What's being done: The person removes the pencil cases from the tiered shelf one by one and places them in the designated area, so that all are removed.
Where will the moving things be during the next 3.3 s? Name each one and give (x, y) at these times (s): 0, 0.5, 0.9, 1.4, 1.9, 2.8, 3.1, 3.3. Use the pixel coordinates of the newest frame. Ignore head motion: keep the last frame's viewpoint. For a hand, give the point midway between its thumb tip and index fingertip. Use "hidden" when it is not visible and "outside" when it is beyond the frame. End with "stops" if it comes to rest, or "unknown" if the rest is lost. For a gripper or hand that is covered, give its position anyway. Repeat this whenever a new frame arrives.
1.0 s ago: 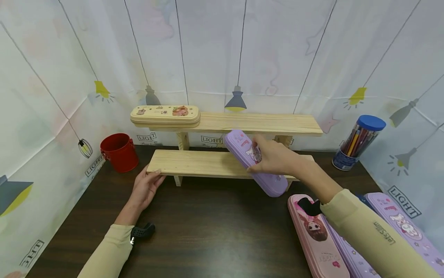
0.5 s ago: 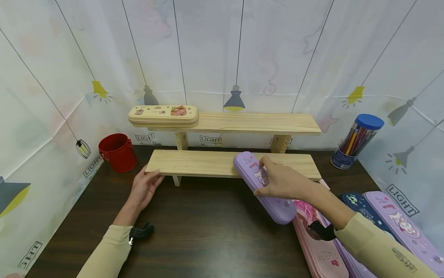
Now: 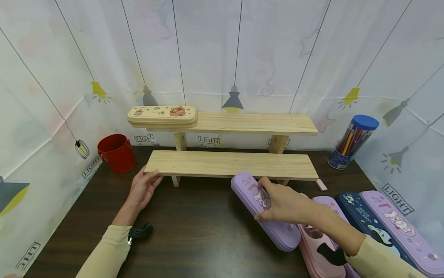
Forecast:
purple pencil case: (265, 210) (273, 225) (276, 231) stops
right hand: (263, 200) (269, 210) (273, 210) (274, 212) (267, 198) (216, 138) (202, 125) (196, 117)

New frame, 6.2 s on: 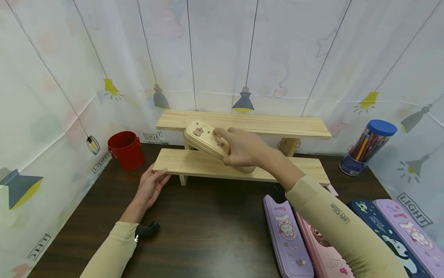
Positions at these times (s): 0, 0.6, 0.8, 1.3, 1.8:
cream yellow pencil case: (218, 147) (232, 179) (237, 192) (249, 220) (255, 229)
right hand: (227, 146) (236, 176) (240, 187) (247, 211) (251, 218)

